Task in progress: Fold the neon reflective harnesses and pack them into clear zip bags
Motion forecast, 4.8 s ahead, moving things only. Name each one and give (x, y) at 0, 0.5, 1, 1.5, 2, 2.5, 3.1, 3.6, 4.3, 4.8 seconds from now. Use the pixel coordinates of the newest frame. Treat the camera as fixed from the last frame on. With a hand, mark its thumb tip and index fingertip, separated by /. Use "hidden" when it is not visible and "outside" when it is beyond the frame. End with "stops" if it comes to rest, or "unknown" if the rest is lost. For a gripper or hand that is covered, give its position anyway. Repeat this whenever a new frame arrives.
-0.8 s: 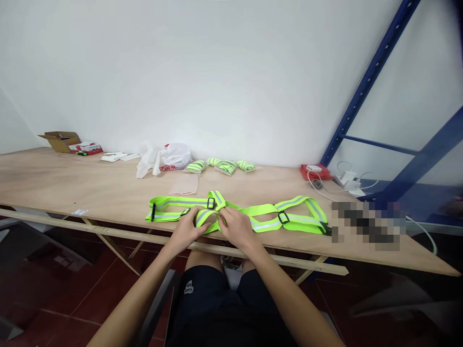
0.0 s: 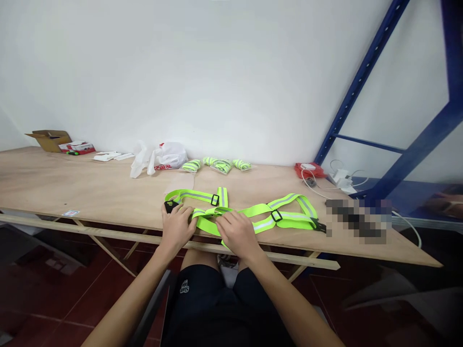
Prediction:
left hand: (194, 215)/(197, 213) (189, 214)/(197, 206) (185, 211)/(188, 202) (198, 213)/(198, 205) (198, 209)/(195, 198) (184, 198)/(182, 194) (180, 205)/(167, 189) (185, 207)/(182, 203) (183, 203)/(179, 204) (185, 203)/(181, 205)
right hand: (220, 221)/(219, 223) (215, 217)/(213, 218) (262, 216)/(259, 209) (239, 226)/(219, 221) (234, 215)/(224, 212) (267, 190)/(262, 185) (312, 203)/(319, 195) (303, 203)/(311, 195) (281, 209)/(276, 199) (243, 225)/(242, 216)

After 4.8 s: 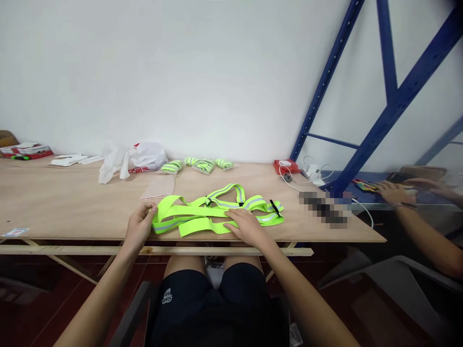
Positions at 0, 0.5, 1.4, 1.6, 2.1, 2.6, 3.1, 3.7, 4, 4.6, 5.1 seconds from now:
neon reflective harness: (213, 211) (213, 209) (220, 229) (222, 225) (220, 222) (229, 209) (224, 204) (223, 199) (224, 198) (223, 208) (222, 204)
left hand: (162, 207)/(158, 210) (158, 205)/(153, 204) (213, 191)/(205, 190) unknown
right hand: (225, 224)/(224, 216) (244, 218)/(240, 212) (273, 205)/(268, 200) (275, 200)/(271, 192) (252, 218)/(246, 210) (252, 199)/(249, 196) (238, 192)/(231, 188) (249, 212)/(236, 199) (262, 214)/(250, 206) (253, 206)/(248, 205) (221, 227)/(218, 217)

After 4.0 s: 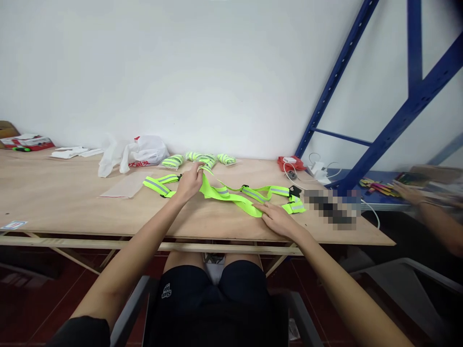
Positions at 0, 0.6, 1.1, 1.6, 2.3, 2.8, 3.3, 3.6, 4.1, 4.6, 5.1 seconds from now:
neon reflective harness: (226, 195) (225, 206) (224, 202) (227, 204) (226, 201) (225, 205) (227, 207) stops
left hand: (201, 170)/(205, 165) (198, 196)/(200, 183) (207, 208)/(208, 205) (210, 225)/(217, 220) (198, 214)/(201, 217) (199, 222)/(207, 216) (194, 218)/(201, 213) (192, 229)/(195, 211) (188, 225)/(191, 208) (188, 225)/(191, 208) (196, 221)/(199, 203)
right hand: (264, 212)/(252, 204) (255, 205)/(250, 203) (221, 226)/(219, 214) (243, 211)/(241, 203) (252, 216)/(249, 208) (259, 208)/(254, 199) (267, 209)/(266, 208) (269, 227)/(267, 208) (296, 217)/(280, 212) (304, 217)/(303, 217) (306, 225)/(291, 211)

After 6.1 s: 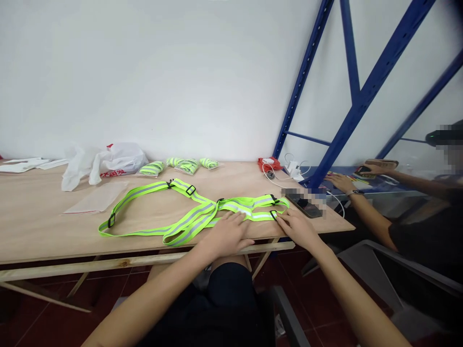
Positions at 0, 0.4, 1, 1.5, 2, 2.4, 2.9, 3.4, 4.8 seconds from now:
left hand: (256, 241)/(252, 222) (282, 239)/(276, 217) (280, 244)/(277, 220) (285, 236)/(276, 213) (278, 221)/(264, 198) (278, 227)/(270, 206) (271, 217)/(271, 204) (250, 188)/(249, 186) (257, 211)/(261, 201)
right hand: (277, 217)/(273, 216) (279, 205)/(276, 202) (269, 187)/(267, 182) (270, 194)/(264, 194) (273, 201)/(275, 197) (268, 187)/(268, 189) (268, 194)/(266, 191) (271, 188)/(263, 180) (268, 185)/(264, 187)

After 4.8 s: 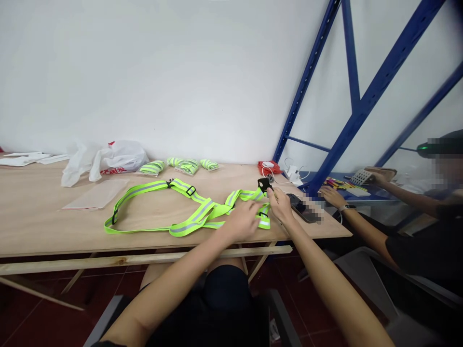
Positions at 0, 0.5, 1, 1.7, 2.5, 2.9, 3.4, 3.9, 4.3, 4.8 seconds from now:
neon reflective harness: (204, 209) (203, 207) (206, 209) (203, 209) (202, 211) (194, 216) (195, 214) (198, 212) (201, 211) (202, 212)
left hand: (255, 214)/(260, 204) (252, 251)/(253, 223) (250, 253)/(250, 226) (180, 222)/(180, 207) (163, 226)/(168, 215) (173, 228)/(182, 222) (176, 229)/(183, 219) (175, 225)/(178, 213) (178, 230)/(182, 215) (185, 243)/(191, 221)

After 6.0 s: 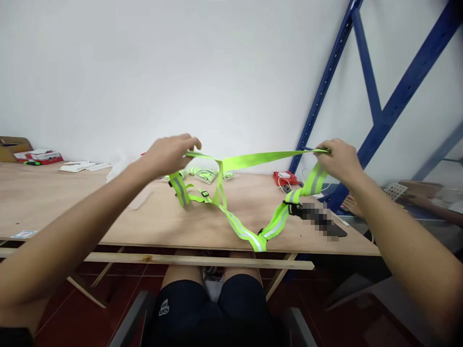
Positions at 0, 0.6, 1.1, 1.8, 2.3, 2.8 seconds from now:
neon reflective harness: (228, 188) (227, 188) (223, 200) (226, 206) (224, 207) (218, 204)
left hand: (194, 157)/(198, 151) (137, 115)/(138, 119) (181, 152)/(173, 157) (203, 181)/(203, 174) (224, 256)/(230, 233) (229, 254)/(231, 232)
right hand: (315, 153)/(312, 154) (324, 146)/(336, 154) (278, 172)/(288, 180) (283, 198)/(290, 205) (290, 209)/(293, 212) (291, 211)/(301, 213)

